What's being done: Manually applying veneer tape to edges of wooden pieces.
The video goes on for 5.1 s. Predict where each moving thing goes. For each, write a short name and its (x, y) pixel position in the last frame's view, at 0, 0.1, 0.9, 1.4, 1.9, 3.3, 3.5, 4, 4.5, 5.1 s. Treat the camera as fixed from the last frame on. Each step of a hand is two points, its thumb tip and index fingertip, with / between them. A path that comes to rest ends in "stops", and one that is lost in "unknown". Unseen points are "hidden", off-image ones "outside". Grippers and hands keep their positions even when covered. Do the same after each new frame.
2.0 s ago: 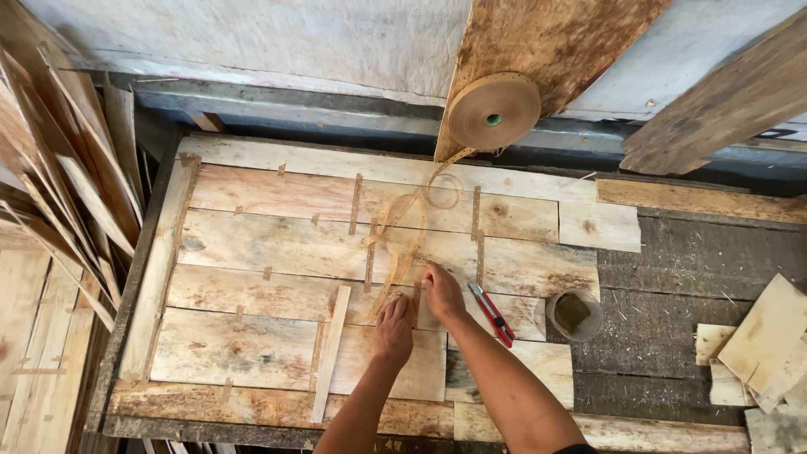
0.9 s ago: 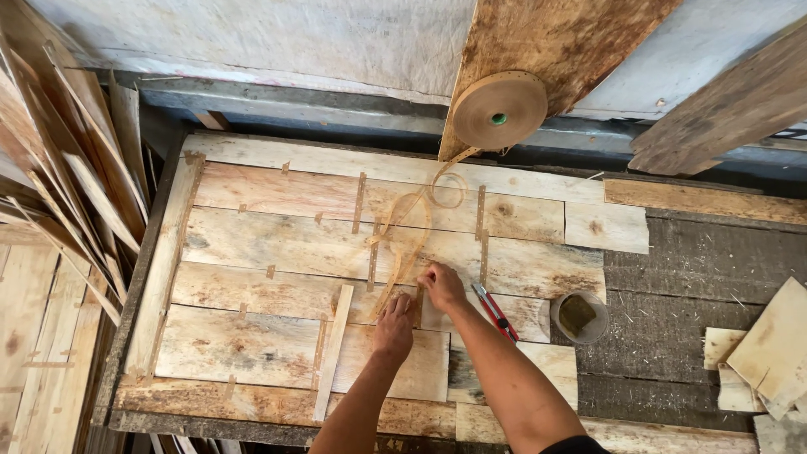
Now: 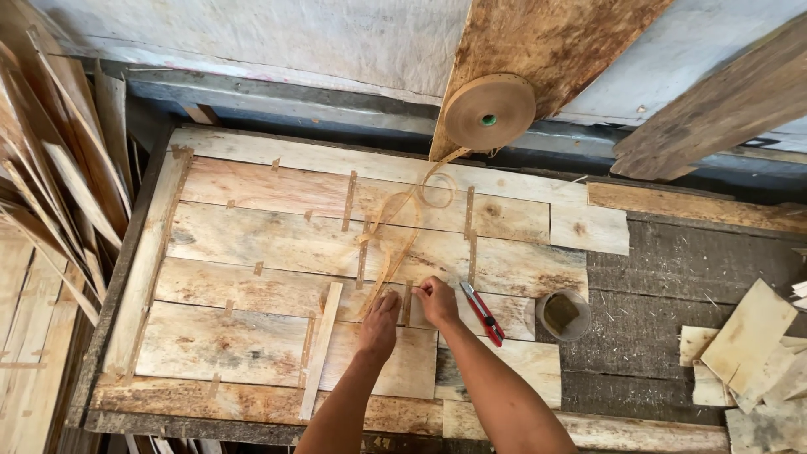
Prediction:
right hand: (412, 291)/(422, 291) (407, 294)/(422, 294) (404, 297)/(422, 296) (404, 308)/(422, 294) (405, 313)/(420, 294) (407, 273)/(415, 285) (404, 281)/(426, 289) (399, 321)/(418, 296) (402, 328)/(415, 297) (405, 331)/(412, 296)

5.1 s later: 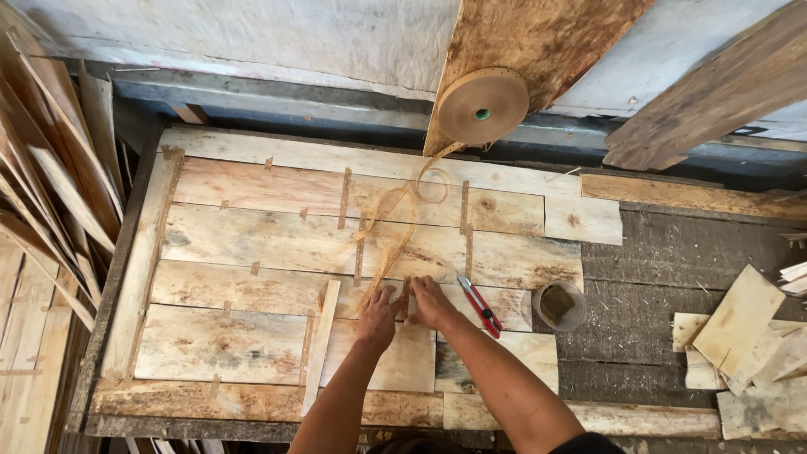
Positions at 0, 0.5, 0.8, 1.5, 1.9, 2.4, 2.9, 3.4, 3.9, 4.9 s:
long curly tail of brown veneer tape: (388, 233) (388, 233) (388, 233) (388, 233) (388, 233) (380, 241) (379, 240) (383, 227) (378, 245) (376, 263)
left hand: (391, 313)/(406, 296) (391, 314)/(405, 295) (395, 314)/(403, 294) (404, 342)/(405, 327) (383, 325)/(377, 316) (357, 309)/(354, 296) (358, 299)/(355, 296) (381, 245)/(377, 231) (371, 285)/(364, 272) (371, 308)/(376, 312)
right hand: (406, 325)/(412, 290) (401, 317)/(413, 291) (409, 313)/(411, 292) (425, 324)/(425, 316) (424, 314)/(427, 315) (394, 314)/(394, 304) (394, 318)/(393, 311) (397, 315)/(398, 310) (398, 288)/(393, 289) (375, 310)/(369, 316)

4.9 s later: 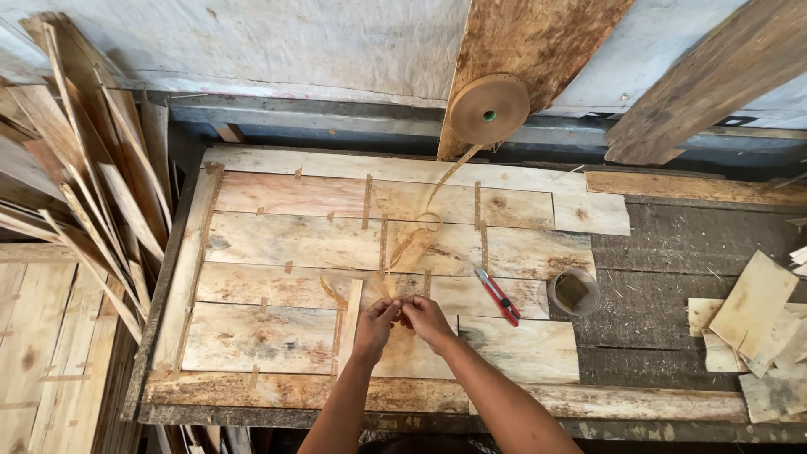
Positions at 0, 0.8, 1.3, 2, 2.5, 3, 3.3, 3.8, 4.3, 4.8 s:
long curly tail of brown veneer tape: (401, 259) (393, 252) (382, 232) (366, 243) stops
short strip of brown veneer tape: hidden (395, 328) (412, 341) (375, 366) (406, 338) (460, 339) (504, 317) (570, 291) (565, 292) (563, 300)
left hand: (397, 302)/(402, 306) (372, 285)/(375, 279) (412, 325)/(410, 324) (338, 300)/(330, 305) (401, 323)/(392, 324) (467, 331)/(467, 353) (510, 321)/(506, 333) (557, 304)/(548, 315) (561, 302)/(552, 315) (567, 306)/(554, 319)
right hand: (402, 303)/(396, 309) (421, 310)/(415, 305) (430, 313)/(418, 318) (409, 317)/(407, 324) (413, 325)/(401, 328) (470, 311)/(455, 305) (516, 305)/(512, 297) (588, 289)/(598, 279) (565, 290)/(585, 277) (567, 285)/(584, 285)

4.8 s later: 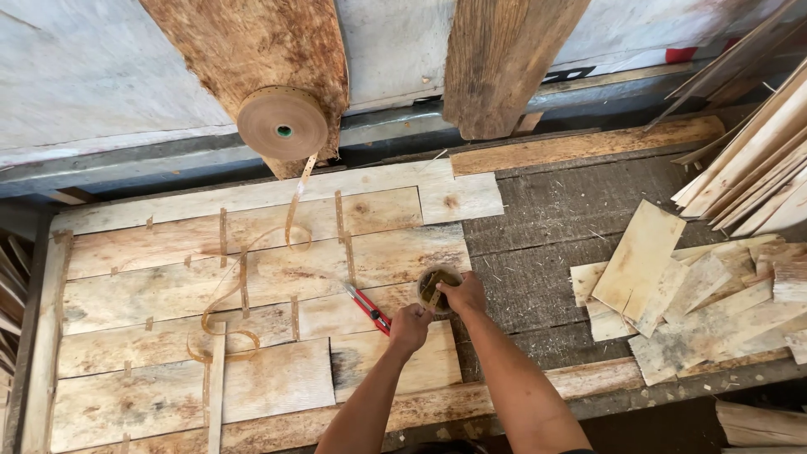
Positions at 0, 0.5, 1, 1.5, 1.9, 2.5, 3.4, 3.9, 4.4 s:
short strip of brown veneer tape: (434, 303) (419, 310) (347, 351) (300, 407) stops
left hand: (434, 309)/(424, 324) (397, 327)/(396, 343) (341, 361)/(342, 375) (303, 406)/(301, 419) (288, 384)/(285, 367) (289, 370)/(290, 340) stops
right hand: (437, 286)/(459, 281) (454, 273)/(467, 271) (362, 320)/(365, 322) (306, 352)/(311, 349) (306, 354)/(310, 350) (296, 344)/(299, 342) (294, 338)/(297, 337) (294, 338)/(298, 336) (297, 335)/(304, 331)

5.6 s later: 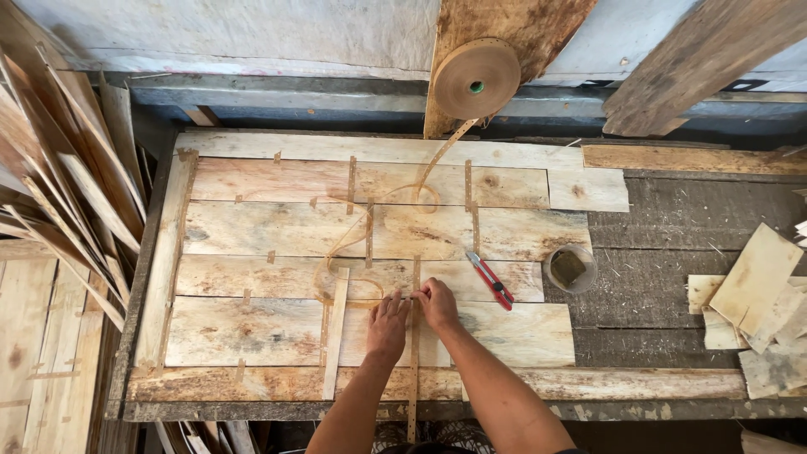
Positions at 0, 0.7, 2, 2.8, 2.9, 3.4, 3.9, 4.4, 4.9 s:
short strip of brown veneer tape: (414, 366) (413, 364) (412, 364) (413, 360) (414, 360) (416, 361) (421, 350) (425, 360) (441, 348)
left hand: (404, 322)/(408, 299) (402, 323)/(407, 297) (397, 326)/(406, 299) (420, 349)/(403, 347) (419, 350)/(405, 349) (413, 363)/(402, 344) (427, 348)/(425, 359) (430, 350)/(426, 357) (454, 360)/(451, 361)

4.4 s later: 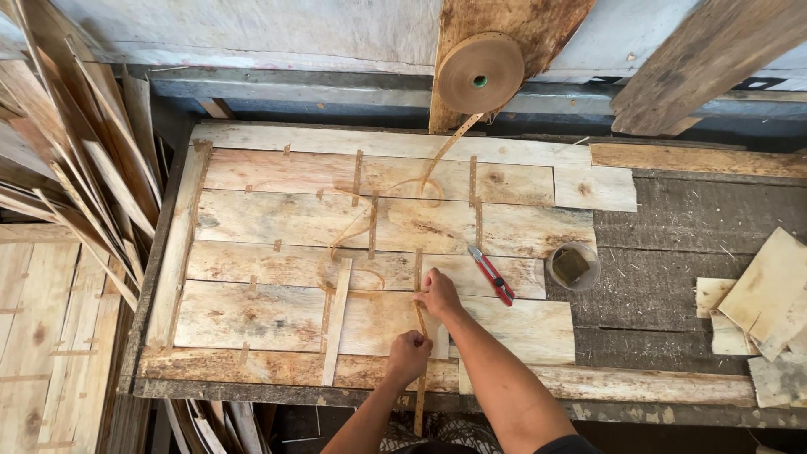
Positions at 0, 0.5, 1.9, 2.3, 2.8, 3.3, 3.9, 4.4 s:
short strip of brown veneer tape: (424, 352) (440, 341) (407, 317) (412, 322) (437, 335) (451, 336) (455, 334) (452, 326)
pale veneer piece with dark gray stain: (517, 332) (517, 332) (517, 332) (517, 332) (499, 327) (494, 330) (497, 328) (501, 331)
left hand: (429, 341)/(425, 349) (452, 352)/(450, 354) (397, 335)/(393, 334) (402, 338)/(398, 331) (428, 350)/(422, 349) (443, 350)/(439, 347) (445, 348)/(441, 342) (443, 343)/(439, 327)
right hand: (413, 296)/(430, 284) (411, 300)/(428, 286) (415, 284)/(431, 284) (437, 294)/(436, 290) (486, 335)/(485, 328) (534, 334)/(551, 314) (539, 336)/(549, 314) (483, 377)/(481, 366)

